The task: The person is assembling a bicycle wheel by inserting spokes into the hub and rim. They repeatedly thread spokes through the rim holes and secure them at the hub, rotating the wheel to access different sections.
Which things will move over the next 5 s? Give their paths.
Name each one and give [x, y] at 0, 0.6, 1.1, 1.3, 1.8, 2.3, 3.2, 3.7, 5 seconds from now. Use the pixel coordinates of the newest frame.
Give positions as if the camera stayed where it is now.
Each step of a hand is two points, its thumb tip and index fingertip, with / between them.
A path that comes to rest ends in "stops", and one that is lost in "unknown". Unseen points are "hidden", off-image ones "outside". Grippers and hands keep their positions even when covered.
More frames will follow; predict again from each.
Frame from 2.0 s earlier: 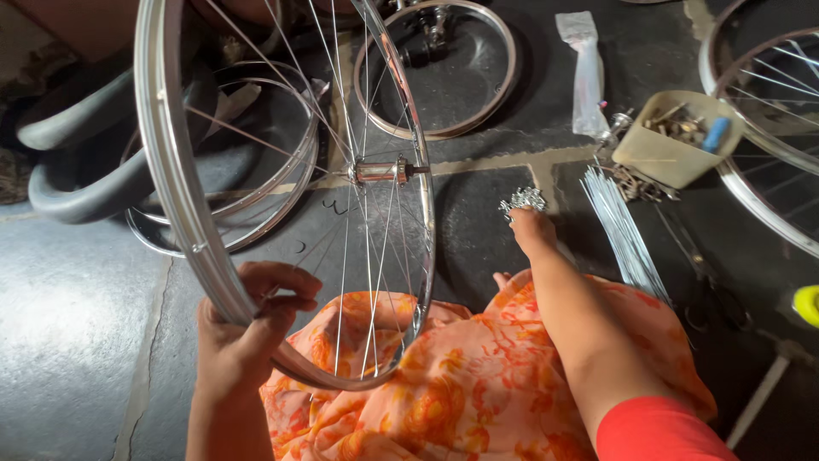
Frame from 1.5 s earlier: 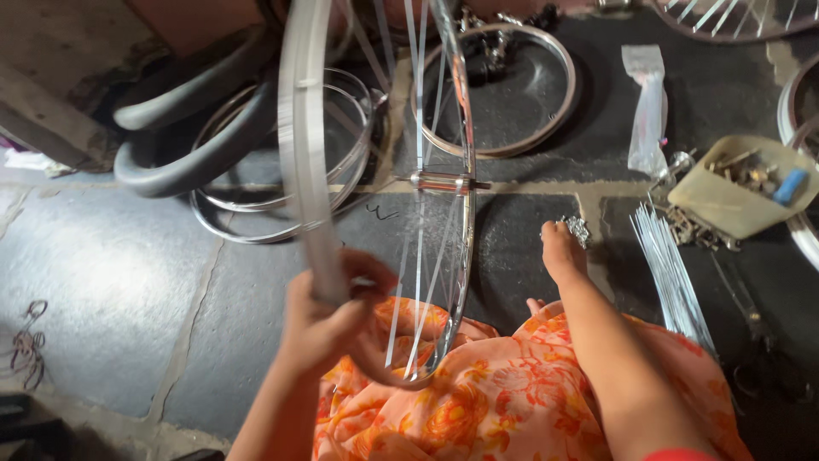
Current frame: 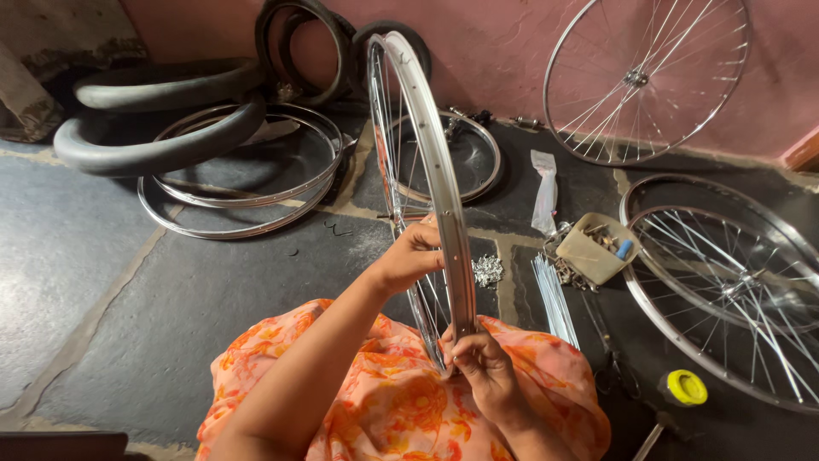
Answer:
small spoke nipple: hidden [512, 288] [481, 253] [480, 249] hidden hidden hidden hidden hidden
left hand: [453, 263]/[461, 260] [468, 259]/[475, 255] [468, 256]/[479, 250] [471, 256]/[480, 250] [472, 258]/[481, 252] [469, 256]/[480, 251] [473, 257]/[482, 252] [469, 258]/[480, 256] [468, 261]/[480, 260]
right hand: [458, 358]/[456, 354] [520, 294]/[521, 285] [482, 267]/[477, 251] [481, 268]/[479, 251] [483, 272]/[478, 254] [483, 268]/[479, 251] [478, 270]/[477, 257] [488, 301]/[501, 268] [463, 353]/[490, 321]

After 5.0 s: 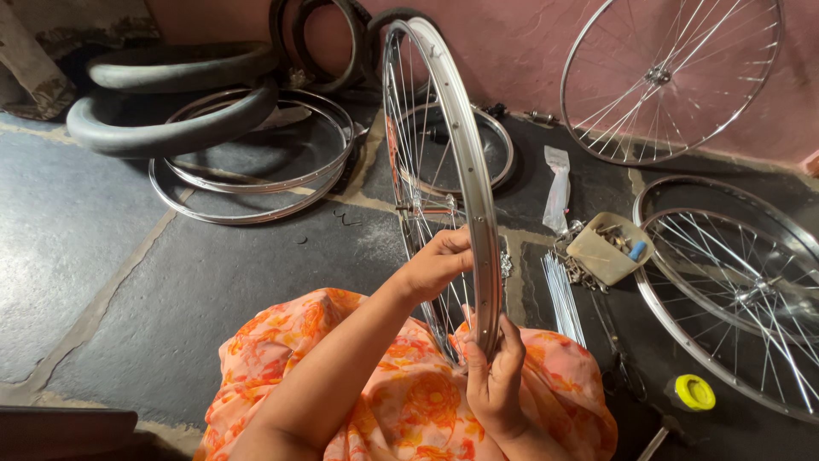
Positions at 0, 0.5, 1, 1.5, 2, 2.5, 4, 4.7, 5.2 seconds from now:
partly laced bicycle wheel: [442, 199] [441, 197] [452, 196] [452, 197] [453, 197] [433, 193] [411, 163] stops
thin steel spoke: hidden hidden hidden hidden hidden hidden [608, 293] [507, 259] [484, 243]
left hand: [481, 256]/[493, 256] [481, 259]/[493, 258] [508, 289]/[509, 239] [511, 280]/[512, 235] [512, 287]/[508, 240] [460, 273]/[444, 219] [322, 195]/[330, 129] [304, 183]/[318, 114] [305, 189]/[316, 118]
right hand: [472, 348]/[501, 317] [471, 347]/[499, 317] [508, 315]/[528, 277] [518, 221]/[506, 208] [504, 217]/[503, 210] [556, 273]/[558, 260] [599, 268]/[604, 251] [493, 239]/[491, 238] [489, 237]/[484, 236]

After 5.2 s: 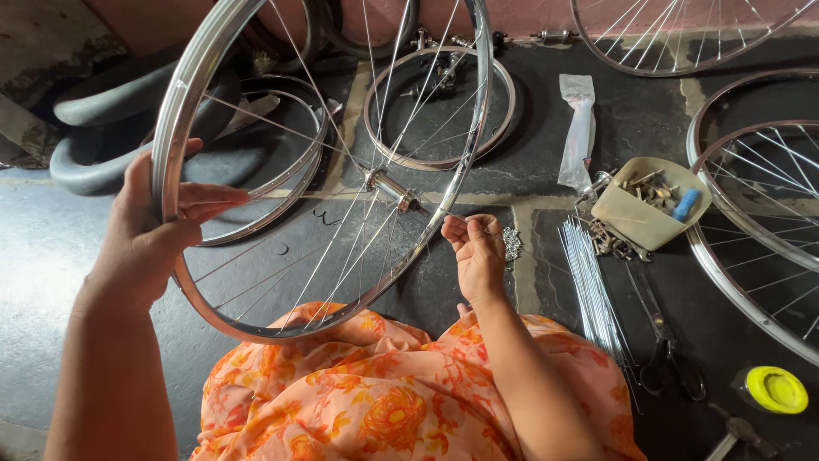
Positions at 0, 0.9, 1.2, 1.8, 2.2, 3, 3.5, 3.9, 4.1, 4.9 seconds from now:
partly laced bicycle wheel: [338, 164] [339, 180] [344, 181] [361, 181] [341, 180] [348, 183] [344, 182] [335, 181] [338, 181] [306, 196]
thin steel spoke: [471, 230] hidden hidden hidden [295, 176] [296, 177] [301, 170] [297, 164] [296, 168] [262, 185]
left hand: [192, 236]/[187, 142] [246, 289]/[240, 217] [316, 196]/[325, 185] [301, 182]/[314, 178] [217, 143]/[221, 141] [303, 111]/[275, 102] [247, 149]/[267, 132] [196, 202]/[221, 202] [220, 214]/[242, 210] [193, 244]/[241, 229]
right hand: [476, 222]/[471, 221] [404, 198]/[419, 183] [404, 201]/[413, 182] [415, 207]/[426, 190] [404, 209]/[417, 192] [409, 209]/[422, 192] [406, 207]/[420, 191] [404, 204]/[417, 188] [401, 203]/[415, 186] [427, 211]/[450, 187]

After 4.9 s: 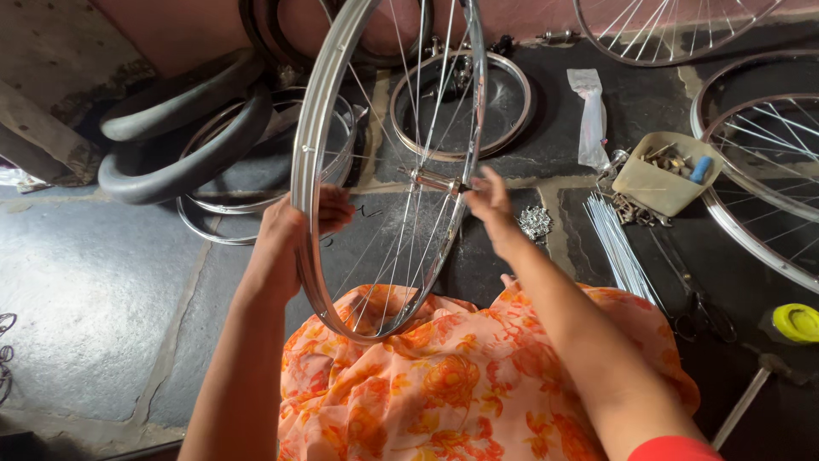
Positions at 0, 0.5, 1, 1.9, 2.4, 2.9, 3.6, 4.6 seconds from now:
partly laced bicycle wheel: [397, 164] [399, 155] [406, 152] [440, 178] [459, 174] [445, 177] stops
thin steel spoke: [361, 156] [371, 146] [375, 144] hidden hidden hidden hidden hidden
small spoke nipple: hidden hidden hidden hidden hidden hidden [556, 246] [514, 209]
left hand: [309, 207]/[340, 197] [354, 230]/[356, 212] [358, 233]/[362, 215] [479, 238]/[506, 207] [510, 220]/[513, 214] [502, 222]/[506, 221] [500, 223]/[508, 216] [506, 211]/[514, 205]
right hand: [468, 192]/[484, 171] [541, 241]/[537, 236] [539, 246]/[545, 243] [492, 328]/[486, 322] [504, 330]/[501, 325] [502, 340]/[496, 334] [553, 242]/[553, 230] [520, 227]/[513, 210]

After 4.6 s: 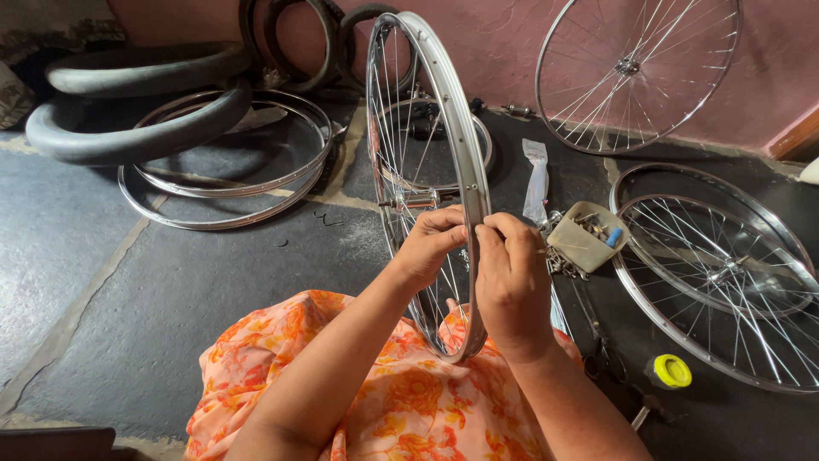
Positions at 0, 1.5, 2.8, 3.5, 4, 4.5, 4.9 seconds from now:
right hand: [483, 241]/[480, 224] [471, 226]/[473, 192] [479, 295]/[505, 260] [458, 344]/[491, 315] [455, 343]/[484, 317] [456, 343]/[483, 316] [452, 342]/[478, 308]

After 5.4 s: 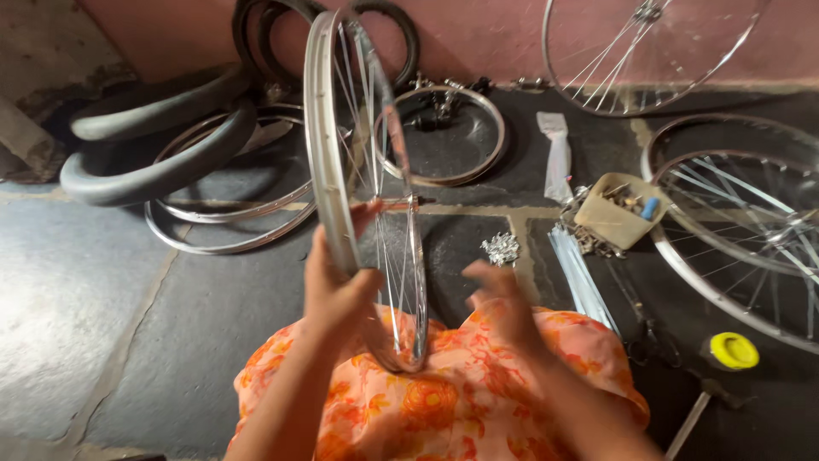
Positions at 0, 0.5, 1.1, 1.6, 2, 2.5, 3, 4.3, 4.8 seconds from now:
partly laced bicycle wheel: [369, 195] [398, 181] [401, 169] [368, 159] [352, 160] [350, 166] [358, 166] [371, 192] [371, 197]
thin steel spoke: hidden hidden [597, 290] [560, 170] [470, 197] [465, 207] [464, 208] [361, 192] [340, 201]
left hand: [366, 277]/[357, 208] [376, 332]/[368, 302] [339, 254]/[313, 201] [281, 203]/[258, 157] [259, 218]/[236, 167] [256, 241]/[232, 184] [264, 253]/[244, 189] [372, 199]/[374, 195] [291, 200]/[296, 201]
right hand: [475, 299]/[475, 275] [582, 312]/[602, 294] [605, 306]/[617, 310] [561, 213]/[555, 190] [539, 219]/[520, 211] [506, 218]/[490, 213] [505, 217]/[488, 213] [447, 213]/[446, 202] [448, 215]/[454, 214]

